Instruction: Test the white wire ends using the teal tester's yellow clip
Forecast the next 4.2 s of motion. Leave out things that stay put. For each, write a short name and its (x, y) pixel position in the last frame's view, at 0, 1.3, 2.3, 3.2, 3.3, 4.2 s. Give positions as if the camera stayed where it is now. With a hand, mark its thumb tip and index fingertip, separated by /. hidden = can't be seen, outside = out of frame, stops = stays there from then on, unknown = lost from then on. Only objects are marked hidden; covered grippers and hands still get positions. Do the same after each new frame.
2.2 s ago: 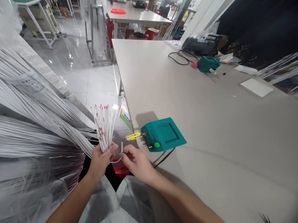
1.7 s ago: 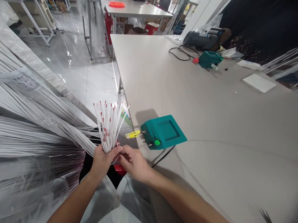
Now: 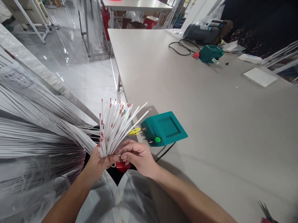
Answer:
bundle of white wires with red tips: (110, 134) (105, 132) (104, 131) (110, 124) stops
left hand: (118, 156)/(115, 154) (116, 145)/(115, 143) (116, 144)/(115, 133) (122, 137)/(120, 129) (122, 137)/(121, 129) (125, 137)/(123, 129)
right hand: (122, 154)/(120, 156) (126, 148)/(122, 147) (129, 144)/(126, 146) (139, 128)/(137, 127) (137, 131)/(139, 132) (135, 134)/(139, 130)

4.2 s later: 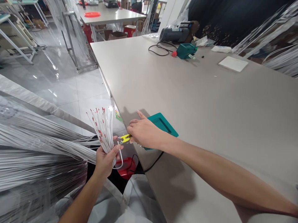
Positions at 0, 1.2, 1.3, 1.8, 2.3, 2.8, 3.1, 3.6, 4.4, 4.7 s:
bundle of white wires with red tips: (105, 134) (102, 137) (100, 138) (100, 145) (97, 147) (100, 145) (93, 145) (96, 144) (103, 145) (104, 145)
left hand: (119, 145)/(117, 137) (117, 148)/(114, 140) (116, 150)/(113, 142) (119, 158)/(115, 161) (114, 158)/(113, 158) (114, 160)/(114, 162) (107, 151)/(108, 156) (111, 153)/(110, 154) (118, 158)/(115, 156) (118, 158)/(115, 155)
right hand: (129, 140)/(132, 135) (129, 147)/(129, 130) (127, 150)/(126, 128) (115, 154)/(113, 158) (118, 158)/(112, 156) (117, 149)/(120, 154) (118, 154)/(120, 160) (115, 161)/(112, 164) (119, 152)/(119, 158) (119, 153)/(119, 158)

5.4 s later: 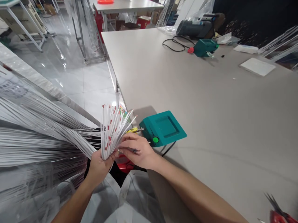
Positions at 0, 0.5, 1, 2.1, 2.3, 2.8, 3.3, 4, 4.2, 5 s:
bundle of white wires with red tips: (110, 136) (105, 136) (103, 134) (107, 136) (106, 137) (106, 136) (103, 135) (102, 136) (105, 135) (107, 135)
left hand: (119, 154)/(119, 150) (113, 155)/(112, 153) (115, 152)/(113, 149) (117, 152)/(115, 154) (117, 150)/(116, 150) (117, 151)/(116, 153) (115, 149)/(115, 149) (115, 148)/(114, 148) (116, 149)/(115, 150) (118, 151)/(116, 150)
right hand: (122, 148)/(118, 149) (118, 153)/(118, 156) (118, 149)/(116, 151) (120, 146)/(117, 150) (122, 146)/(120, 150) (121, 145)/(119, 146) (124, 144)/(123, 148) (124, 145)/(123, 149) (124, 144)/(120, 146) (120, 144)/(119, 147)

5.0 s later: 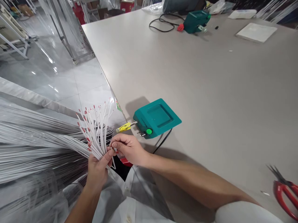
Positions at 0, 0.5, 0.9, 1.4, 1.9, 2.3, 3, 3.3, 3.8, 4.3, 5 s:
left hand: (112, 150)/(110, 149) (111, 149)/(108, 147) (114, 153)/(112, 155) (111, 151)/(109, 149) (112, 152)/(111, 151) (113, 151)/(112, 151) (112, 150)/(111, 149) (113, 152)/(112, 150) (113, 152)/(112, 150) (113, 152)/(112, 152) (113, 151)/(112, 153)

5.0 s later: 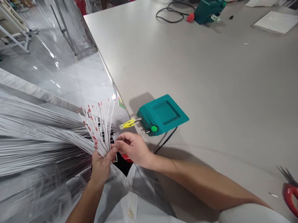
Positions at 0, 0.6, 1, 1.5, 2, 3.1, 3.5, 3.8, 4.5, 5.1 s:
bundle of white wires with red tips: (101, 134) (97, 135) (104, 136) (95, 136) (104, 136) (93, 154) (90, 148) (91, 141) (93, 134) (97, 134)
left hand: (116, 148)/(115, 149) (112, 147)/(111, 146) (116, 151)/(113, 155) (110, 147)/(109, 146) unknown
right hand: (115, 142)/(116, 144) (117, 142)/(118, 146) (115, 145)/(115, 148) (118, 140)/(115, 144) (116, 146)/(115, 149) (108, 164)/(106, 169) (107, 152)/(109, 155) (105, 147)/(105, 151) (110, 138)/(111, 144) (116, 140)/(107, 143)

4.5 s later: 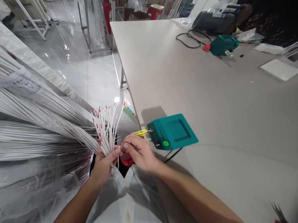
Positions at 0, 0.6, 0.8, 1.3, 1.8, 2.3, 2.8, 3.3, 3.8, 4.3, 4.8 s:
bundle of white wires with red tips: (107, 135) (111, 136) (111, 136) (109, 135) (111, 136) (108, 135) (110, 135) (110, 134) (105, 132) (113, 135) (113, 134)
left hand: (119, 148)/(120, 148) (122, 151)/(120, 151) (122, 151)/(121, 151) (121, 150)/(121, 149) (122, 152)/(118, 159) (119, 148)/(119, 147) (120, 151)/(120, 153) (122, 152)/(120, 151) (119, 150)/(118, 147) (125, 153)/(124, 152) (125, 149)/(123, 143)
right hand: (125, 143)/(124, 149) (130, 146)/(121, 147) (130, 146)/(121, 146) (129, 144)/(122, 144) (124, 148)/(125, 151) (126, 148)/(128, 150) (123, 149)/(120, 148) (125, 150)/(127, 157) (128, 150)/(128, 153) (132, 155)/(132, 161) (131, 147)/(129, 150)

